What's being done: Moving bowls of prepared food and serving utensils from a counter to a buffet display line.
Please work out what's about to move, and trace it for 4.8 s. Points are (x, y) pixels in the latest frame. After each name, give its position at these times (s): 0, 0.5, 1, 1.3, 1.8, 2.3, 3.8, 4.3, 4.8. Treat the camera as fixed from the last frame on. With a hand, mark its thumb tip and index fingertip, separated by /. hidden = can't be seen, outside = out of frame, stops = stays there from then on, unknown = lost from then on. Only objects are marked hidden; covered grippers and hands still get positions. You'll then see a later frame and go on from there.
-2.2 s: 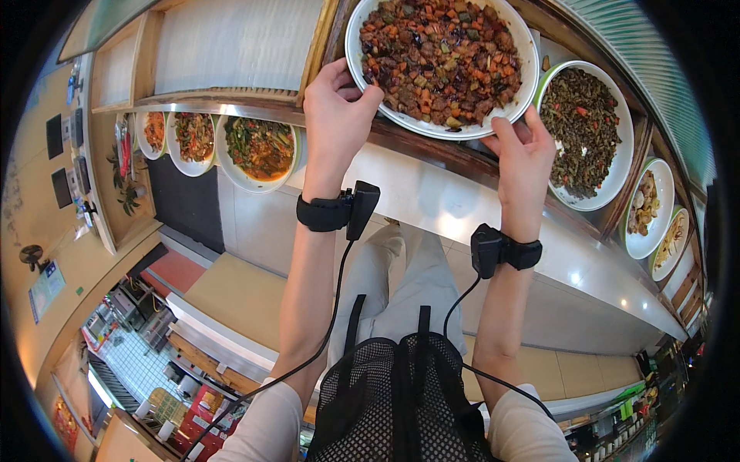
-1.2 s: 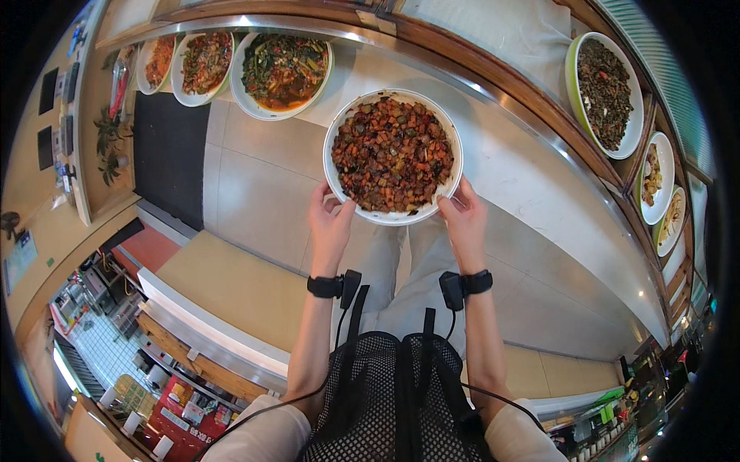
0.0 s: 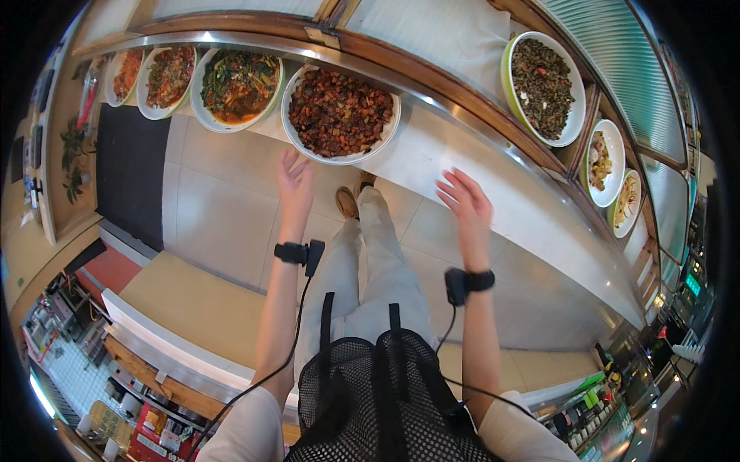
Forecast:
white bowl of dark chopped green beans: (543, 88) (543, 88) (545, 94) (542, 85) (518, 152) (441, 192) (432, 155) stops
white bowl of chicken pieces and yellow vegetables: (604, 163) (604, 163) (604, 163) (604, 163) (604, 163) (604, 163) (604, 163) (601, 168) (607, 190)
left hand: (312, 162)/(291, 145) (502, 98)/(498, 79) (525, 59)/(516, 49) (520, 58)/(510, 43) (476, 183)/(461, 153) (407, 219)/(397, 202) (599, 201)/(600, 186) (584, 172)/(578, 156) (599, 219)/(593, 197)
right hand: (462, 184)/(458, 169) (590, 170)/(587, 163) (564, 141)/(565, 133) (570, 135)/(574, 123) (567, 197)/(575, 168) (488, 209)/(491, 184) (616, 220)/(614, 212) (603, 200)/(606, 188) (614, 226)/(616, 209)

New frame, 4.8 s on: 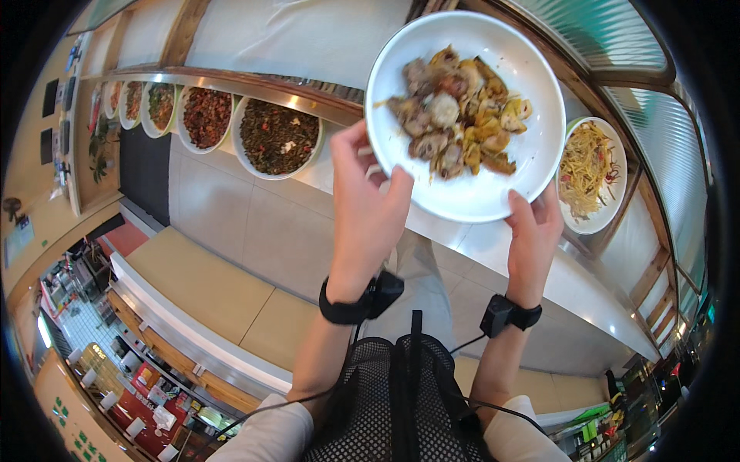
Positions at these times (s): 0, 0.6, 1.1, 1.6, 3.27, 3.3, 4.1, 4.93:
white bowl of chicken pieces and yellow vegetables: (464, 115) (348, 215) (365, 188) (383, 163) stops
white bowl of shredded yellow stir-fry: (590, 174) (590, 174) (590, 174) (590, 174) (513, 205) (506, 211) (456, 211) (494, 174)
left hand: (405, 164)/(375, 126) (325, 258)/(307, 243) (336, 226)/(319, 213) (356, 224)/(340, 203) (516, 274)/(504, 242) (507, 280)/(493, 249) (439, 259)/(430, 239) (323, 331)/(323, 323)
right hand: (516, 190)/(531, 161) (390, 241)/(401, 211) (396, 214)/(407, 192) (444, 232)/(442, 218) (584, 271)/(596, 244) (578, 274)/(590, 247) (504, 256)/(512, 232) (516, 313)/(522, 313)

